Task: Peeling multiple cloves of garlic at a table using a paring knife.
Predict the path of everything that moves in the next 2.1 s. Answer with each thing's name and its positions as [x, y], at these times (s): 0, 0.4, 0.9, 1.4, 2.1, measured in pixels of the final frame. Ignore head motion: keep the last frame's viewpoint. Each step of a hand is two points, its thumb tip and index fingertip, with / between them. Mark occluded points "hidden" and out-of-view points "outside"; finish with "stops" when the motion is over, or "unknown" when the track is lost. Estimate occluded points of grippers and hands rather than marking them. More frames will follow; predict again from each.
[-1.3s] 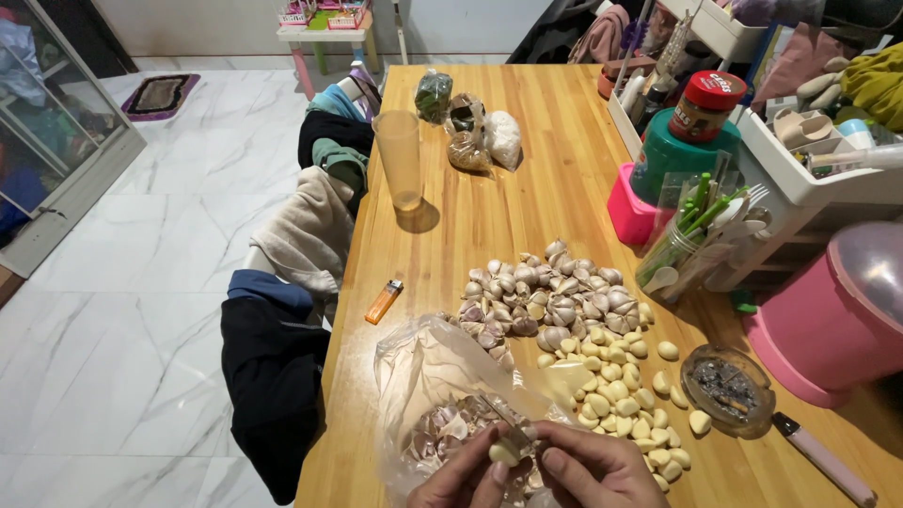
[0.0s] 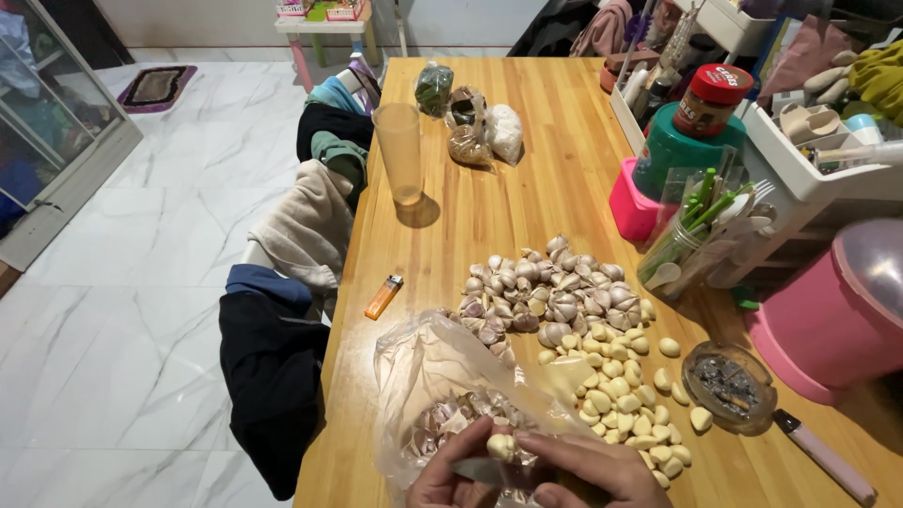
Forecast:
paring knife with green handle: [508, 476] [515, 472] [509, 448] [519, 422] [545, 426]
partly peeled garlic clove: [501, 446] [503, 448] [507, 464] [507, 462] [512, 454]
left hand: [493, 475]/[483, 426] [500, 473]/[496, 433] [513, 474]/[505, 450] [507, 479]/[496, 455] [526, 481]/[521, 457]
right hand: [545, 493]/[528, 437] [545, 491]/[527, 438] [539, 471]/[526, 440] [538, 452]/[531, 429] [531, 462]/[520, 441]

